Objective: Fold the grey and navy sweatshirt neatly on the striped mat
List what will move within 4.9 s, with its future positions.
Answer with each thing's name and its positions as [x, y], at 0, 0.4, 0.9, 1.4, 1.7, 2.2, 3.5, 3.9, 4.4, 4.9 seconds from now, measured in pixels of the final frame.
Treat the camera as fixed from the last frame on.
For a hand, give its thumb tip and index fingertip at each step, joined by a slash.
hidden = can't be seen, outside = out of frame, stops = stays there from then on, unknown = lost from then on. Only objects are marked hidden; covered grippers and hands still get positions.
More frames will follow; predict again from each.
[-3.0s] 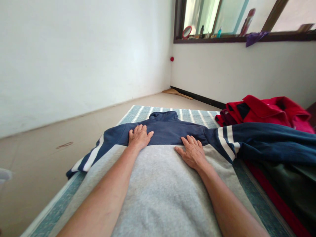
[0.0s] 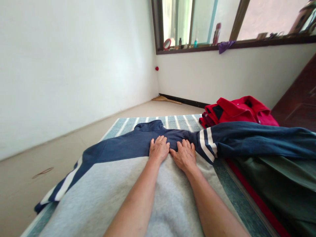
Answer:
left hand: [168, 143]/[167, 138] [166, 146]/[168, 139] [165, 146]/[166, 137] [163, 147]/[164, 135] [165, 147]/[157, 132] [164, 147]/[156, 132] [163, 145]/[155, 134] [163, 146]/[157, 135] [160, 145]/[157, 136] [156, 144]/[156, 135]
right hand: [172, 149]/[178, 143] [172, 150]/[179, 144] [172, 141]/[176, 137] [170, 131]/[172, 132] [166, 129]/[171, 131] [165, 133]/[166, 131] [167, 135]/[165, 136] [172, 130]/[168, 131] [166, 138]/[168, 139] [167, 144]/[170, 139]

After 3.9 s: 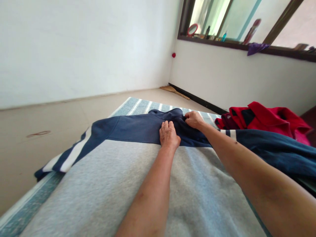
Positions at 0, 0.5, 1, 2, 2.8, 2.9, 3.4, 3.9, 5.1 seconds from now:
left hand: [176, 136]/[172, 123] [174, 134]/[172, 124] [171, 133]/[171, 124] [174, 135]/[176, 132] [177, 135]/[178, 134] [177, 136]/[179, 134] [177, 136]/[179, 135] [178, 125]/[177, 130] [182, 125]/[181, 130]
right hand: [188, 123]/[184, 123] [182, 129]/[183, 130] [181, 136]/[183, 132] [186, 127]/[187, 128] [187, 126]/[188, 125] [187, 127]/[188, 125] [186, 128]/[187, 126] [187, 140]/[186, 141] [176, 124]/[172, 123]

